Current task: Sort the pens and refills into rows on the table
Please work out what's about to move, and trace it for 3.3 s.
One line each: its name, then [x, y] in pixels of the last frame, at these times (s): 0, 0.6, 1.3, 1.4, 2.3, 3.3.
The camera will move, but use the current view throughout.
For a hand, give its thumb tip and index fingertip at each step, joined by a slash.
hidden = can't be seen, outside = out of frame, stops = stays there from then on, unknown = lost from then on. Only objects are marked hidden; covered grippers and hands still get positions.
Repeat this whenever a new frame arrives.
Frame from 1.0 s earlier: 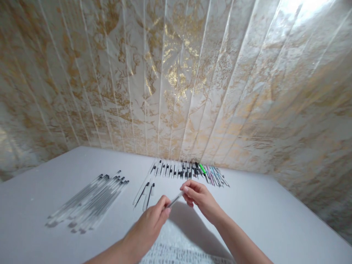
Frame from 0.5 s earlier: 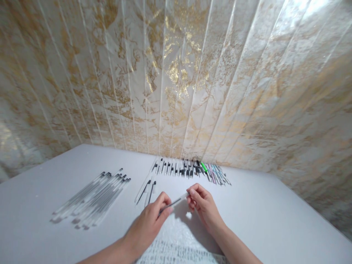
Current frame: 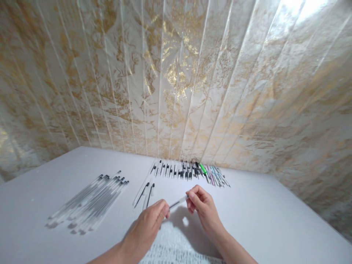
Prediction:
left hand: [169, 207]/[167, 219] [170, 214]/[168, 212] [167, 209]/[165, 216] [166, 206]/[164, 218] [167, 207]/[167, 215] [169, 208]/[169, 212]
right hand: [189, 191]/[190, 199] [189, 190]/[197, 203] [189, 190]/[196, 202] [190, 190]/[194, 200] [187, 192]/[190, 200] [181, 200]/[177, 198]

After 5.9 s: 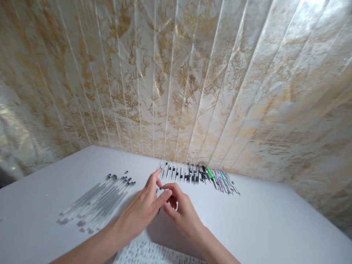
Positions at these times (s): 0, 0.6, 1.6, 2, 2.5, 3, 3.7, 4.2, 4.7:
black ink refill: [159, 210] [163, 201] stops
small black pen cap: hidden hidden hidden [170, 201] [169, 197] [163, 198] stops
left hand: [167, 191]/[163, 173] [158, 207]/[169, 199] [151, 215]/[164, 200] [151, 216]/[164, 201] [149, 216]/[165, 201] [151, 215]/[165, 206] [158, 220]/[167, 199] [131, 184]/[131, 186] [130, 190]/[132, 185]
right hand: [163, 204]/[159, 193] [171, 222]/[171, 207] [179, 206]/[169, 197] [176, 208]/[169, 198] [172, 201]/[171, 196] [178, 202]/[168, 197] [175, 201]/[164, 197] [177, 201]/[167, 197] [177, 202]/[167, 197]

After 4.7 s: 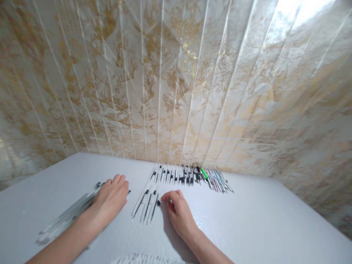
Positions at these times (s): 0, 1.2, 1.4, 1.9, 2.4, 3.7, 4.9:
clear plastic pen: hidden [166, 205] [170, 207] [172, 212] [175, 208] [175, 209] [175, 203]
left hand: [123, 195]/[125, 190] [162, 207]/[161, 211] [167, 211]/[162, 222] [168, 219]/[165, 221] [164, 214]/[164, 220] [172, 217]/[170, 221] [164, 208]/[167, 215]
right hand: [173, 204]/[162, 200] [171, 192]/[184, 208] [176, 194]/[187, 211] [184, 193]/[195, 210] [187, 190]/[198, 207] [189, 189]/[199, 204] [183, 200]/[180, 195]

